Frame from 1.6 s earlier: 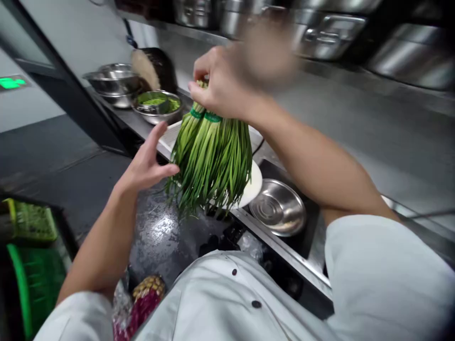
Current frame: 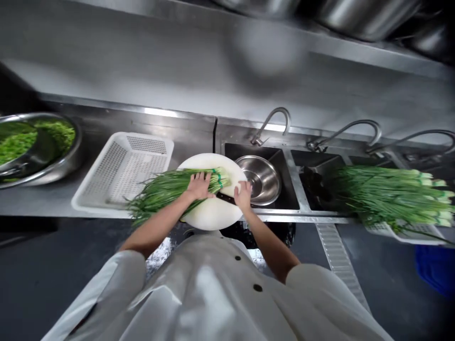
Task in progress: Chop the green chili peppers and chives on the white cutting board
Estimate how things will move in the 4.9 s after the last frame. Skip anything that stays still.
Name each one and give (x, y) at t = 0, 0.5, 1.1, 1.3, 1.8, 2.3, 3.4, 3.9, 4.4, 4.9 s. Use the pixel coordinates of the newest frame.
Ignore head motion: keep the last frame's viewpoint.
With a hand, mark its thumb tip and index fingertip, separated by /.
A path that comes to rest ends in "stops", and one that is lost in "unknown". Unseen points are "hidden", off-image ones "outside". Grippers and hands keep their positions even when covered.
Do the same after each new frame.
bunch of chives: (178, 188) (185, 190) (186, 193) (187, 194) (184, 194) (185, 193) (185, 192) (183, 194) (183, 193) (179, 195)
cleaver with dark handle: (219, 195) (233, 192) (276, 195) (268, 193) (252, 188) (256, 176) (253, 196) (259, 183) (219, 163) (220, 164)
green band: hidden (220, 173) (221, 176) (221, 176) (221, 176) (221, 176) (221, 176) (221, 176) (221, 176) (232, 187)
green band: hidden (221, 188) (224, 204) stops
left hand: (213, 193)/(210, 172) (209, 199)/(209, 180) (219, 212)/(216, 194) (223, 199)/(218, 190) (223, 196)/(218, 189) (219, 186)/(215, 180) (216, 193)/(211, 183) (217, 194)/(211, 185) (214, 183)/(207, 173) (213, 182)/(204, 172)
right hand: (236, 184)/(234, 184) (250, 192)/(246, 192) (298, 198)/(294, 196) (288, 198)/(287, 201) (267, 188)/(269, 188) (276, 177)/(278, 176) (273, 193)/(275, 193) (278, 181)/(279, 183) (233, 171)/(228, 170) (223, 182)/(221, 185)

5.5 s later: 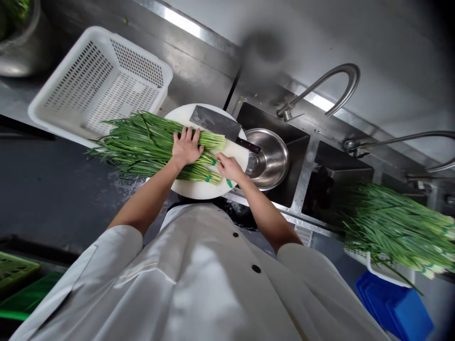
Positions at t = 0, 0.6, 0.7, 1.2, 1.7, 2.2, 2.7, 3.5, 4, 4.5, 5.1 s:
bunch of chives: (158, 148) (156, 148) (156, 149) (156, 148) (158, 148) (156, 150) (164, 148) (174, 147) (179, 141) (181, 143) (173, 151)
left hand: (203, 146)/(199, 128) (203, 146)/(199, 129) (203, 146)/(199, 129) (203, 147)/(199, 128) (203, 145)/(199, 128) (206, 158)/(202, 135) (203, 174)/(206, 145) (206, 168)/(214, 138) (210, 156)/(214, 126) (211, 155)/(210, 128) (209, 170)/(214, 142)
right hand: (220, 165)/(215, 161) (216, 165)/(212, 160) (215, 166)/(211, 160) (217, 168)/(213, 167) (230, 183)/(230, 187) (208, 178)/(209, 178) (237, 201)/(234, 201) (237, 192)/(234, 195) unknown

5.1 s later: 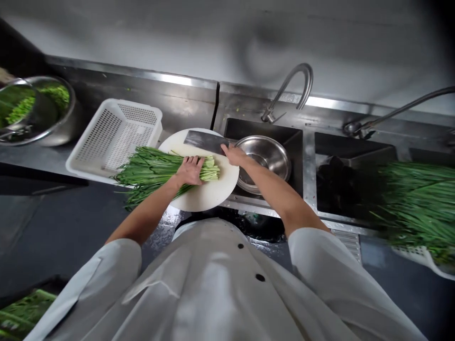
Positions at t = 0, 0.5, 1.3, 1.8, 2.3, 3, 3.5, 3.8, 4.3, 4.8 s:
bunch of chives: (165, 172) (160, 166) (157, 168) (152, 166) (150, 166) (161, 169) (168, 171) stops
cleaver with dark handle: (211, 144) (226, 169) (216, 169) (208, 167) (205, 157) (237, 190) (226, 191) (227, 193) (285, 267) (323, 301)
left hand: (204, 183)/(204, 158) (206, 180)/(205, 152) (203, 178)/(199, 152) (204, 179)/(200, 154) (204, 180)/(200, 154) (211, 161)/(201, 143) (224, 171)/(217, 163) (225, 173)/(228, 168) (303, 244)/(304, 246) (321, 234)/(316, 235)
right hand: (231, 158)/(225, 148) (222, 195)/(222, 187) (219, 196)/(220, 194) (215, 188)/(214, 184) (209, 180)/(211, 175) (237, 205)/(240, 206) (224, 202)/(228, 203) (225, 210)/(228, 209) (273, 279)/(271, 282) (301, 303)/(300, 310)

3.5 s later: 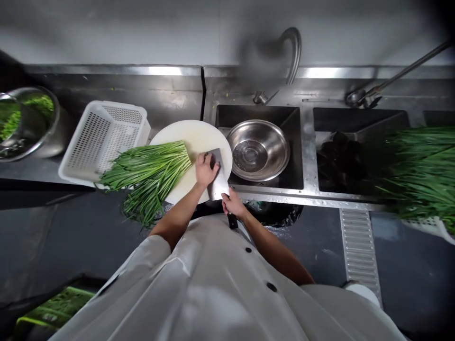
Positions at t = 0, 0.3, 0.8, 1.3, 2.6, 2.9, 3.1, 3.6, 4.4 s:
bunch of chives: (149, 175) (149, 175) (149, 175) (149, 175) (144, 167) (156, 166) (157, 167) (157, 168) (151, 168)
cleaver with dark handle: (220, 182) (221, 184) (283, 251) (321, 279) (222, 176) (227, 162) (213, 159) (211, 159) (208, 158)
left hand: (216, 162)/(209, 154) (217, 164)/(220, 159) (303, 227)/(304, 229) (322, 215)/(316, 216) (178, 160)/(172, 141) (199, 170)/(196, 143) (201, 176)/(198, 145) (196, 150)/(195, 147) (199, 153)/(202, 151)
right hand: (219, 194)/(223, 194) (220, 201)/(223, 200) (273, 263)/(272, 266) (302, 283)/(301, 289) (226, 194)/(229, 195) (229, 182)/(231, 177) (219, 184)/(218, 177) (216, 180)/(218, 177) (217, 187)/(219, 182)

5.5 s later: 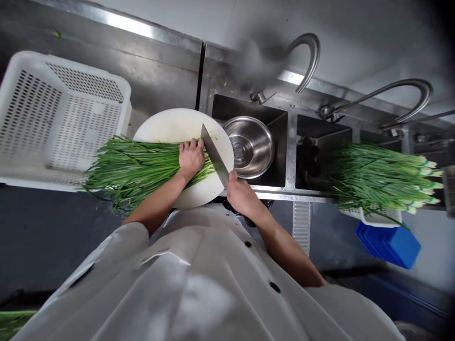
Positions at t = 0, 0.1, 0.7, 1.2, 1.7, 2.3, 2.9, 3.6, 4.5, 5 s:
cleaver with dark handle: (217, 160) (216, 164) (215, 149) (214, 164) (202, 143) (209, 161) (196, 140) (208, 160) (209, 175) (203, 159)
left hand: (200, 150)/(201, 147) (201, 150)/(202, 148) (194, 148)/(196, 141) (193, 148)/(195, 145) (195, 150)/(198, 147) (191, 150)/(194, 146) (193, 152)/(195, 148) (187, 148)/(190, 142) (188, 152)/(193, 148) (185, 151)/(189, 147)
right hand: (232, 187)/(227, 180) (232, 192)/(228, 185) (223, 172)/(224, 169) (227, 194)/(225, 187) (212, 171)/(210, 163) (218, 185)/(219, 182) (207, 170)/(206, 163) (217, 185)/(217, 182) (216, 191)/(215, 188) (214, 190)/(215, 184)

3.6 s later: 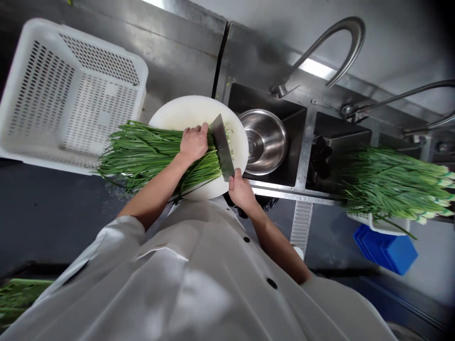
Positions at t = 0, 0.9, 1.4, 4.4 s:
bunch of chives: (159, 158) (157, 157) (159, 157) (168, 159)
cleaver with dark handle: (224, 152) (224, 167) (221, 150) (217, 165)
left hand: (203, 137)/(206, 131) (203, 141)/(208, 137) (201, 139)/(204, 136) (209, 128)/(206, 117)
right hand: (231, 178)/(231, 174) (231, 184)/(230, 181) (230, 183)/(230, 177) (238, 164)/(234, 164)

